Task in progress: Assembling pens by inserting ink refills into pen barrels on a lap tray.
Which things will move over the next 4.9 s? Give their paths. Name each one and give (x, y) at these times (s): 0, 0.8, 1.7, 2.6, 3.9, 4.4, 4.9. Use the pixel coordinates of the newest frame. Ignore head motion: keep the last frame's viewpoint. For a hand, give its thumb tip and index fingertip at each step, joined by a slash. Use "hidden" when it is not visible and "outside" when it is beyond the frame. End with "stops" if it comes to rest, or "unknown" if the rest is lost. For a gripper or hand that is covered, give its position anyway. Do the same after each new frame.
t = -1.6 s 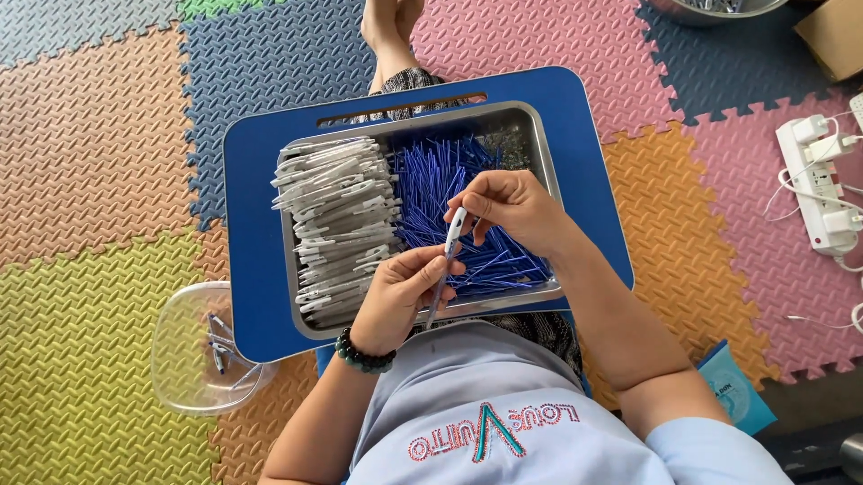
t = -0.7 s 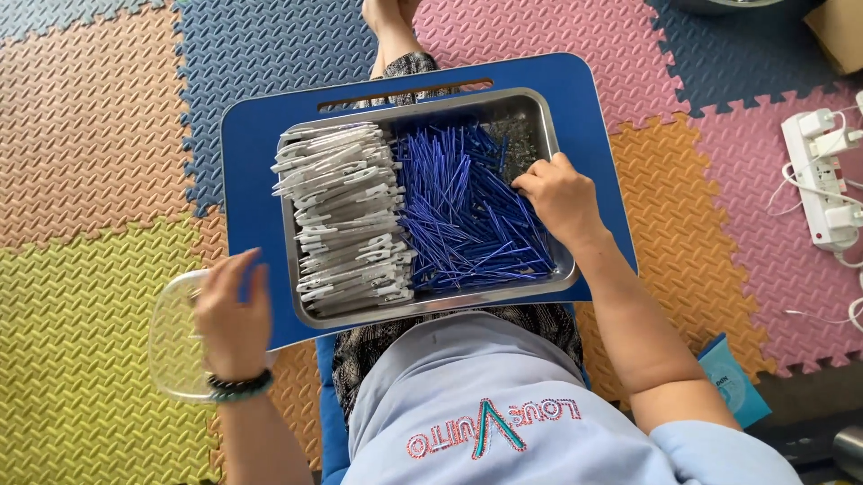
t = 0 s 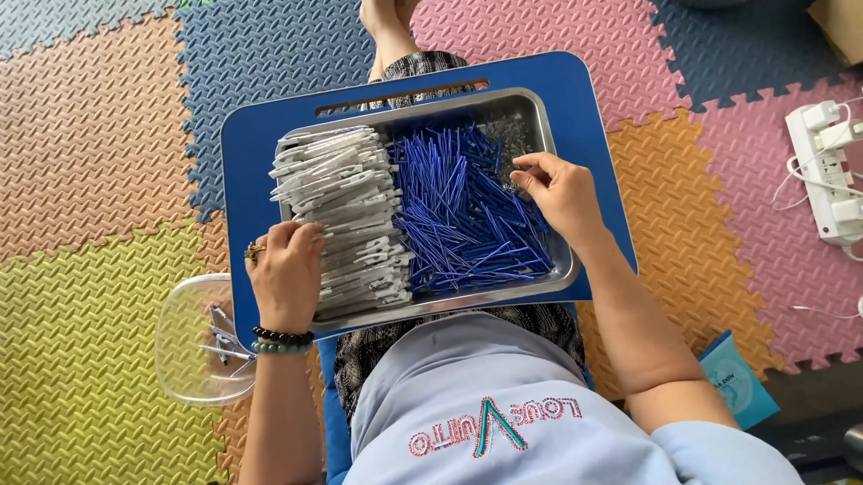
white pen barrel: hidden (307, 236) (442, 252) (448, 247) (449, 251) stops
left hand: (318, 237)/(317, 230) (323, 234)/(314, 227) (454, 257)/(450, 235) (451, 262)/(446, 229) stops
right hand: (512, 174)/(514, 169) (508, 176)/(509, 163) (451, 241)/(447, 231) (516, 233)/(514, 226) (469, 186)/(460, 177) (466, 214)/(461, 184) (461, 213)/(455, 189)

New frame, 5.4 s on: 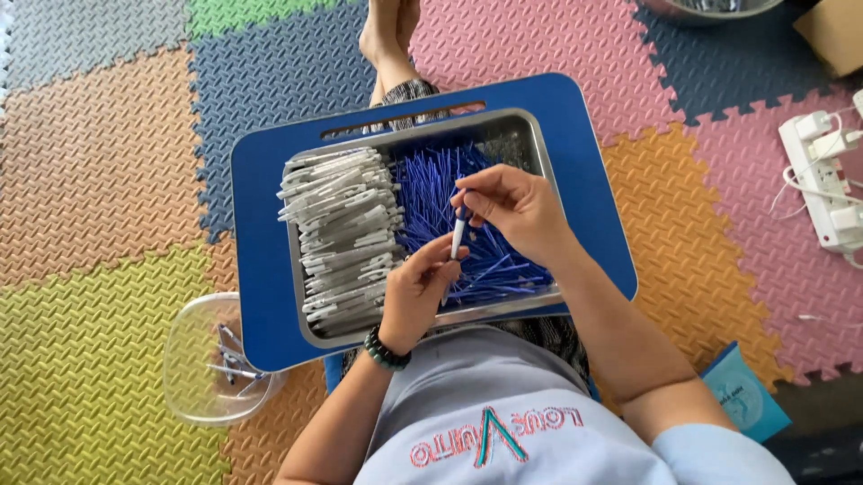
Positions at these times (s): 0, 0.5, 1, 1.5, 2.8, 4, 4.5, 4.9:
white pen barrel: (454, 253) (452, 261) (455, 272) (212, 286) hidden hidden hidden hidden
white pen barrel: hidden hidden hidden hidden (338, 252) (449, 263) (447, 270) (453, 273)
left hand: (454, 264)/(452, 233) (450, 275)/(453, 248) (454, 281)/(457, 257) (227, 296)/(207, 278) (323, 258)/(319, 250) (456, 268)/(453, 251) (461, 278)/(452, 261) (463, 281)/(456, 262)
right hand: (466, 197)/(460, 184) (462, 212)/(456, 205) (468, 221)/(465, 223) (507, 186)/(506, 170) (506, 188)/(511, 184) (468, 245)/(472, 235) (455, 265)/(458, 257) (461, 270)/(463, 264)

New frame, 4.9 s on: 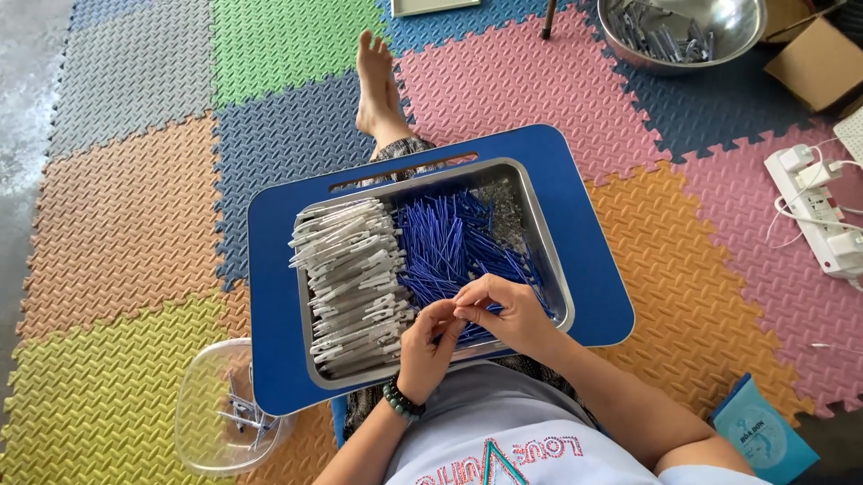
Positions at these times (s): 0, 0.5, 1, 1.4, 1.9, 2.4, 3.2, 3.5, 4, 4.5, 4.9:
left hand: (461, 320)/(453, 302) (453, 316)/(453, 300) (450, 313)/(447, 295) (456, 319)/(455, 299) (452, 317)/(450, 297) (448, 314)/(447, 288) (453, 312)/(452, 290) (455, 311)/(457, 289) (453, 314)/(457, 295) (451, 299)/(459, 283) (445, 305)/(457, 295)
right hand: (457, 309)/(458, 304) (487, 239)/(490, 238) (479, 234)/(482, 232) (462, 257)/(460, 230) (457, 264)/(457, 264) (463, 271)/(454, 251) (452, 285)/(451, 266) (456, 272)/(456, 248) (455, 280)/(454, 256) (450, 246)/(451, 243) (445, 265)/(450, 266)

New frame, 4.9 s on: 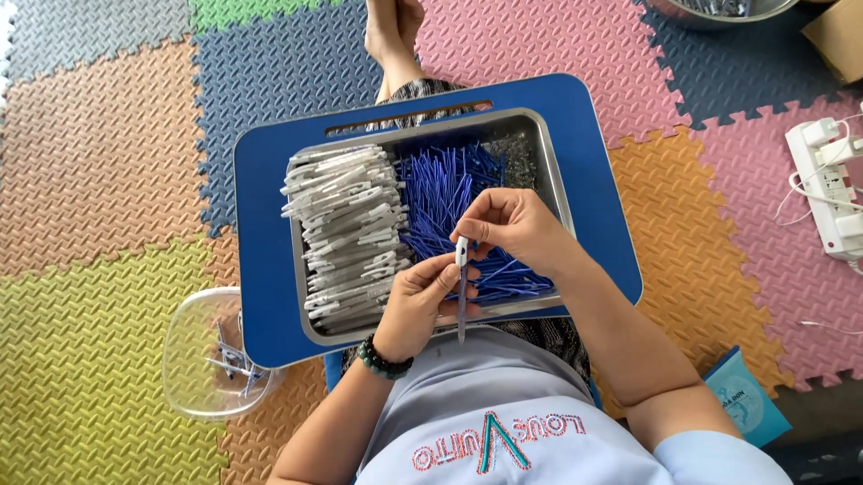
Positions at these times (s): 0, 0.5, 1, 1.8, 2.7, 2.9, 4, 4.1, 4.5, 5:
white pen barrel: (462, 276) (461, 284) (234, 292) hidden hidden hidden hidden hidden hidden hidden
white pen barrel: hidden hidden hidden hidden (406, 267) (445, 273) (445, 266) (447, 265) (453, 262) (459, 268)
blue ink refill: hidden hidden hidden hidden hidden hidden hidden hidden (505, 213) (478, 226)
left hand: (453, 266)/(465, 257) (454, 271)/(466, 262) (233, 287)/(225, 267) (332, 247)/(330, 232) (424, 266)/(405, 246) (456, 279)/(440, 255) (452, 272)/(449, 250) (449, 271)/(446, 243) (451, 274)/(451, 243) (456, 279)/(463, 249)
right hand: (458, 225)/(462, 226) (463, 234)/(464, 236) (550, 179)/(551, 170) (523, 203)/(530, 200) (504, 212)/(503, 207) (451, 261)/(454, 253) (524, 230)/(519, 216) (521, 231)/(516, 215) (506, 202)/(501, 177) (487, 212)/(489, 185)

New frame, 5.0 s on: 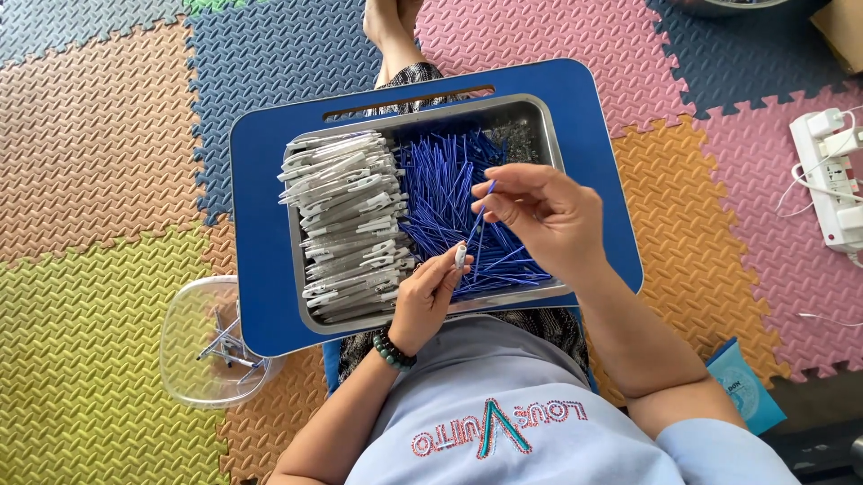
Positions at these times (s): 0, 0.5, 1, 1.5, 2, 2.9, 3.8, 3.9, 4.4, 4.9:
blue pen plunger: hidden hidden hidden (469, 208) (462, 227) (471, 221) (476, 225) (477, 225) (478, 229) (483, 238)
left hand: (456, 270)/(463, 240) (453, 271)/(458, 241) (439, 265)/(420, 226) (454, 271)/(449, 241) (459, 273)/(455, 244) (461, 277)/(467, 256) (464, 276)/(469, 255) (463, 278)/(469, 257) (464, 278)/(469, 256) (467, 281)/(474, 262)
right hand: (488, 201)/(490, 174) (481, 207)/(470, 188) (501, 221)/(498, 212) (465, 228)/(462, 190) (457, 244)/(449, 212) (469, 241)/(461, 200) (475, 241)/(469, 206) (474, 240)/(468, 205) (484, 227)/(472, 209) (488, 229)/(487, 225)

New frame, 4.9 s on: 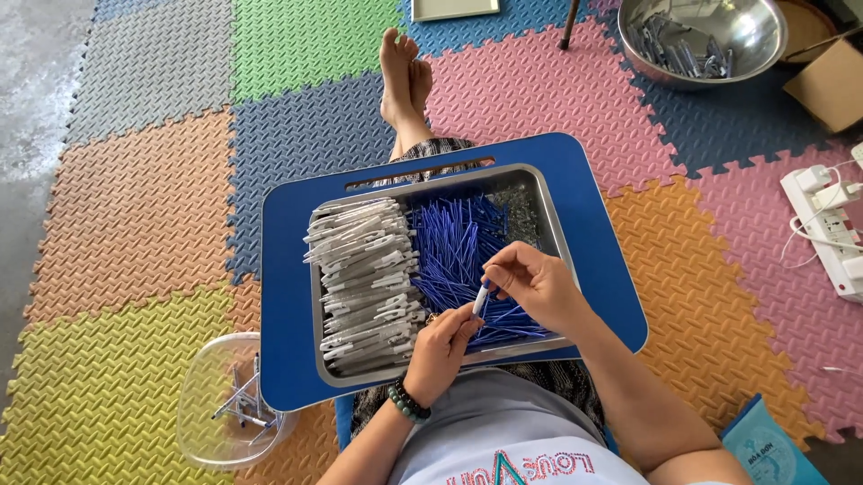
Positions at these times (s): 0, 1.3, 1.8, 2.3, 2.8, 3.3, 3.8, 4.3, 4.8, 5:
white pen barrel: (479, 304) (468, 298) (469, 306) (459, 305) (461, 311) (458, 317) (458, 318) (458, 316) (460, 302) (452, 311)
blue pen plunger: (487, 284) (487, 253) (490, 258) (486, 266) hidden hidden hidden hidden hidden hidden
left hand: (474, 326)/(480, 308) (457, 320)/(464, 299) (457, 326)/(464, 303) (447, 320)/(455, 301) (448, 327)/(457, 309) (445, 329)/(457, 313) (444, 334)/(457, 317) (448, 333)/(456, 313) (451, 328)/(453, 305) (438, 323)/(450, 308)
right hand: (491, 276)/(490, 272) (494, 231)/(486, 234) (500, 241)/(489, 240) (493, 253)/(483, 264) (486, 263)/(489, 291) (487, 272)/(478, 286) (485, 275)/(484, 295) (479, 261)/(507, 299) (473, 259)/(497, 296) (479, 262)/(489, 289)

